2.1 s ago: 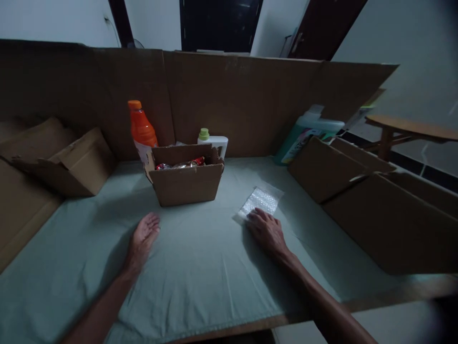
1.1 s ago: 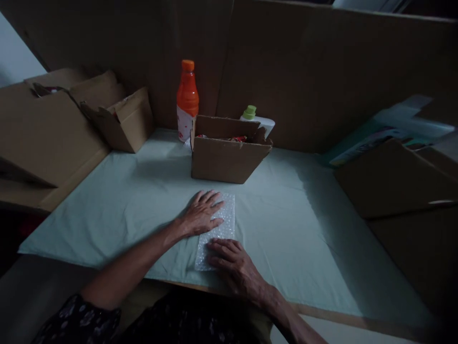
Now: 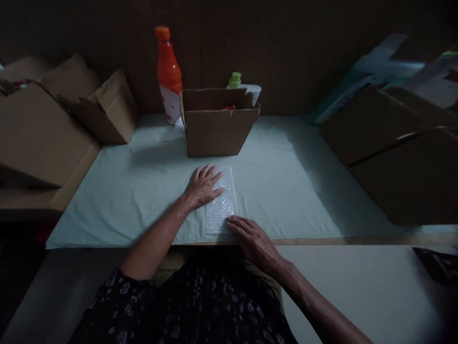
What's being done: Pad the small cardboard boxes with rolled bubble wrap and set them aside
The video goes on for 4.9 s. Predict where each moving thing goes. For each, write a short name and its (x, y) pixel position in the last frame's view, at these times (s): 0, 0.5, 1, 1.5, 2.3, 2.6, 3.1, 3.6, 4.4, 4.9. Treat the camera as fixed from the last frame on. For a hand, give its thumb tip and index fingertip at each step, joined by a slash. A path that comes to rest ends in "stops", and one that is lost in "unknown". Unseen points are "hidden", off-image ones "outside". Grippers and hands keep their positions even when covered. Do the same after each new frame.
small cardboard box with a clear-wrapped snack: (218, 124) (218, 124) (218, 124) (218, 124) (218, 124) (218, 124) (218, 124) (218, 124) (230, 168) (226, 157)
short bubble wrap sheet: (221, 201) (222, 194) (219, 195) (221, 200) (225, 202) (223, 198) (221, 213) (235, 206) (292, 150) hidden
left hand: (222, 189)/(222, 174) (215, 205)/(215, 186) (206, 210)/(210, 193) (210, 217)/(217, 207) (213, 209)/(216, 197) (212, 207)/(207, 194) (222, 214)/(215, 206) (217, 174)/(212, 157) (198, 195)/(220, 189) (199, 184)/(217, 168)
right hand: (237, 235)/(222, 226) (233, 215)/(224, 212) (235, 219)/(227, 212) (236, 214)/(228, 210) (237, 214)/(233, 206) (232, 209)/(227, 204) (232, 215)/(228, 209) (243, 207)/(242, 210) (318, 145)/(301, 137) (254, 148)/(250, 151)

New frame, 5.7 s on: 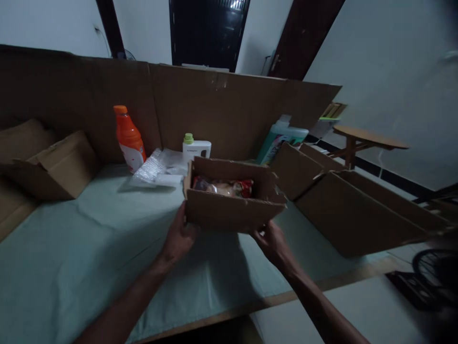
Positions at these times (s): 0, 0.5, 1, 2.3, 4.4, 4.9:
small cardboard box with a clear-wrapped snack: (230, 199) (276, 186) (286, 174) (261, 165) stops
small cardboard box with a red packet: (59, 167) (59, 167) (59, 167) (59, 167) (169, 235) (157, 239)
long bubble wrap strip: (168, 180) (168, 180) (168, 180) (168, 180) (168, 180) (178, 170)
left hand: (199, 223)/(191, 198) (260, 201)/(240, 177) (278, 199)/(262, 179) (191, 259)/(198, 239) (132, 267)/(133, 263) unknown
right hand: (247, 223)/(250, 221) (278, 219)/(286, 205) (279, 209)/(282, 197) (228, 225)/(224, 208) (205, 210)/(199, 207) (190, 164)/(187, 170)

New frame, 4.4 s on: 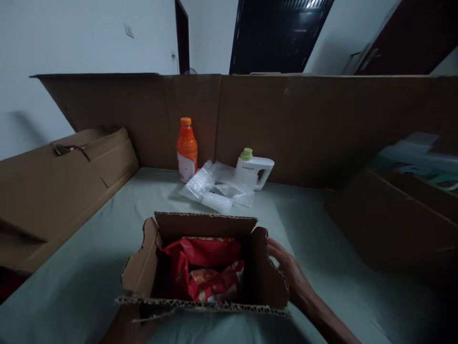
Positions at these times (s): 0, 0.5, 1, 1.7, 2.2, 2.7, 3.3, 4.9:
small cardboard box with a red packet: (206, 268) (191, 265) (177, 263) (184, 257) (200, 255) (223, 215) (226, 215) (222, 215)
long bubble wrap strip: (217, 203) (229, 193) (263, 234) (270, 221) (276, 223) (276, 223) (279, 243) (274, 300)
right hand: (259, 255)/(249, 246) (245, 189)/(239, 194) (282, 227)/(278, 233) (297, 220)/(290, 222) (263, 264)/(244, 257) (267, 235)/(259, 227) (296, 269)/(286, 265) (286, 213)/(284, 208)

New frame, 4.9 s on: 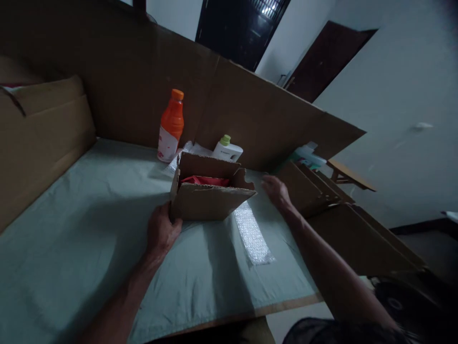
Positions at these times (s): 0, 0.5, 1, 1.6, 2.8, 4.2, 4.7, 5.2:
small cardboard box with a red packet: (208, 190) (206, 191) (216, 186) (217, 186) (217, 186) (217, 186) (220, 186) (223, 180)
long bubble wrap strip: (251, 232) (251, 232) (251, 232) (249, 260) (249, 275) (221, 268) (217, 266) (217, 266)
left hand: (176, 216)/(173, 204) (181, 214)/(174, 202) (190, 219)/(185, 196) (181, 217)/(175, 198) (243, 328)/(256, 331) (212, 291)/(217, 290) (193, 213)/(177, 192) (192, 208)/(184, 186)
right hand: (256, 186)/(253, 183) (243, 237)/(239, 232) (233, 208)/(232, 194) (249, 268)/(243, 262) (243, 220)/(240, 218) (238, 212)/(238, 202) (230, 209)/(230, 196) (237, 206)/(237, 194)

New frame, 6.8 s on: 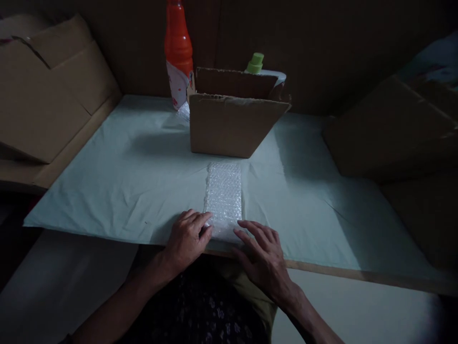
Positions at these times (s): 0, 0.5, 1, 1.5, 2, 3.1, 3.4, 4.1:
long bubble wrap strip: (225, 203) (221, 205) (222, 212) (223, 207) (228, 212) (232, 214) (231, 207) (228, 221)
left hand: (208, 224)/(213, 216) (212, 229)/(218, 222) (211, 232)/(217, 223) (215, 223)/(217, 207) (208, 225)/(220, 210) (212, 218)/(225, 213) (218, 214)/(221, 198) (231, 237)/(233, 214)
right hand: (237, 241)/(233, 231) (237, 234)/(232, 225) (232, 232)/(223, 224) (232, 230)/(227, 220) (235, 238)/(239, 212) (242, 238)/(242, 218) (240, 222)/(237, 210) (244, 228)/(240, 220)

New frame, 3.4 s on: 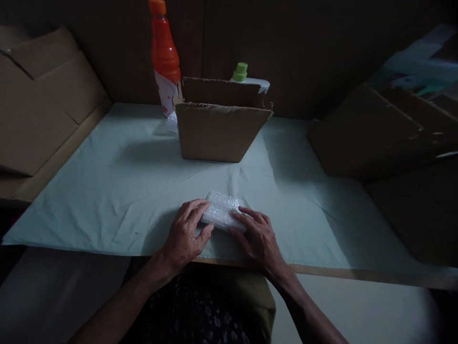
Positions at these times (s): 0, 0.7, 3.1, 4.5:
small cardboard box with a red packet: (219, 121) (219, 121) (193, 172) (199, 167)
long bubble wrap strip: (223, 212) (221, 226) (243, 153) (157, 170)
left hand: (209, 220)/(211, 204) (221, 243)/(224, 220) (141, 199)/(153, 190) (143, 197)/(146, 185)
right hand: (232, 227)/(229, 215) (235, 233)/(232, 225) (261, 156)/(275, 134) (162, 164)/(163, 153)

